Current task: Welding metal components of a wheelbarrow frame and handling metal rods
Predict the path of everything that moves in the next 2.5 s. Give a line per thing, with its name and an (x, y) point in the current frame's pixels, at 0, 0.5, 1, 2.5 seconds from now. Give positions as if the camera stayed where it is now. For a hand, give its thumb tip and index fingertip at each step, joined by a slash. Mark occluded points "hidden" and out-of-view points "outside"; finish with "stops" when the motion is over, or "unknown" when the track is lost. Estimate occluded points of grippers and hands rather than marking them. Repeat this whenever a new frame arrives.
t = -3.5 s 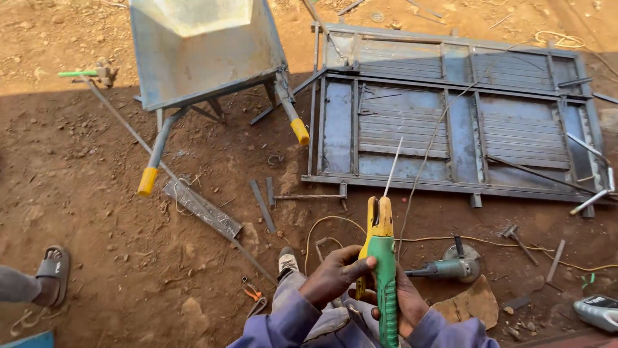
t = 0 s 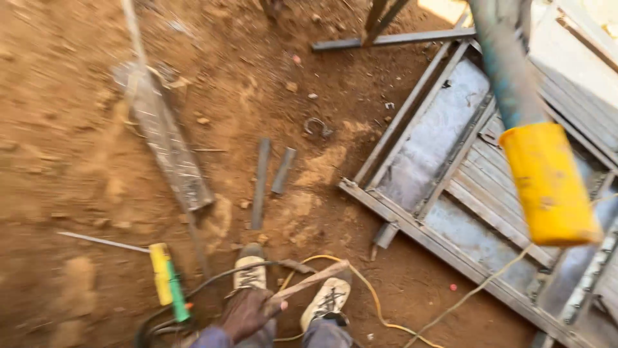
rusty twisted metal rod: (297, 286) (299, 345) hidden outside

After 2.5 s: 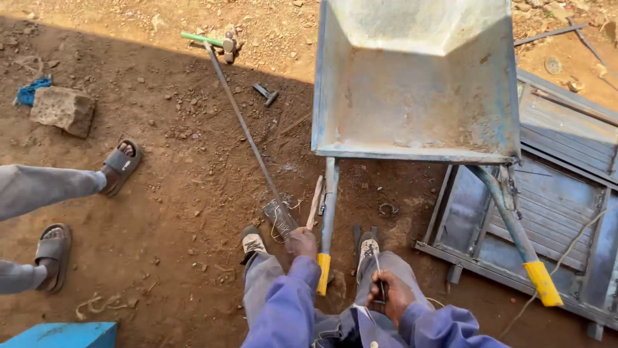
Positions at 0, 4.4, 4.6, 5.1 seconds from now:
rusty twisted metal rod: (313, 211) (301, 210) (290, 205) (284, 225)
thin welding electrode: (379, 274) hidden (351, 249) (359, 235)
left hand: (302, 232)/(306, 231) (296, 235)/(299, 240) (275, 221)/(270, 229) (268, 240)/(264, 261)
right hand: (376, 275)/(373, 281) (338, 273)/(332, 281) (351, 258)/(347, 267) (352, 238)/(349, 255)

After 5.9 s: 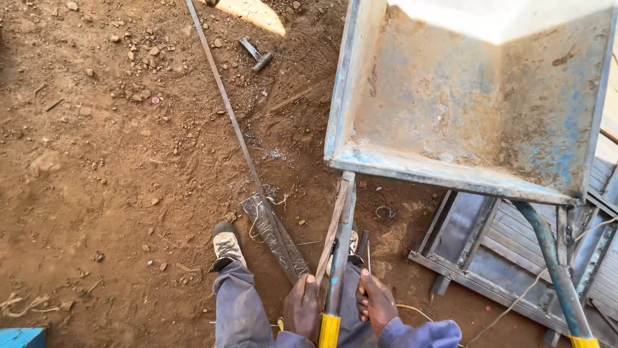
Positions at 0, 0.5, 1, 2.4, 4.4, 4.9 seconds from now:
rusty twisted metal rod: (329, 240) (257, 216) (203, 257) (221, 257) (321, 260) (325, 254)
thin welding electrode: (369, 259) (376, 264) (356, 268) hidden hidden (379, 244)
left hand: (309, 275)/(316, 282) (266, 250)/(277, 261) (186, 256)/(218, 263) (149, 196)/(176, 211) unknown
right hand: (364, 268)/(361, 289) (374, 274)/(372, 296) (353, 282)/(354, 300) outside (326, 259)/(316, 256) (371, 261)/(359, 268)

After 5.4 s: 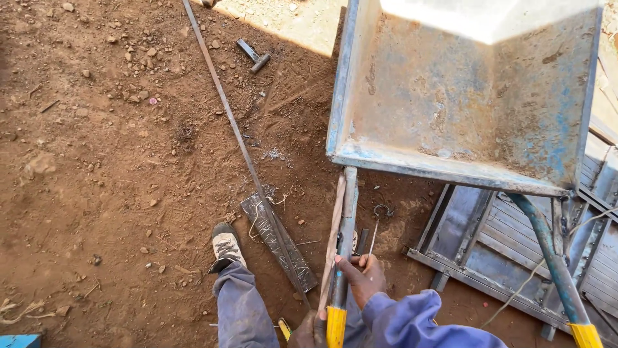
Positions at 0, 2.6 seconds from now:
rusty twisted metal rod: (332, 246) (333, 229)
left hand: (320, 311)/(328, 319) (329, 277)/(321, 290)
right hand: (337, 259)/(360, 268) (325, 250)/(336, 252)

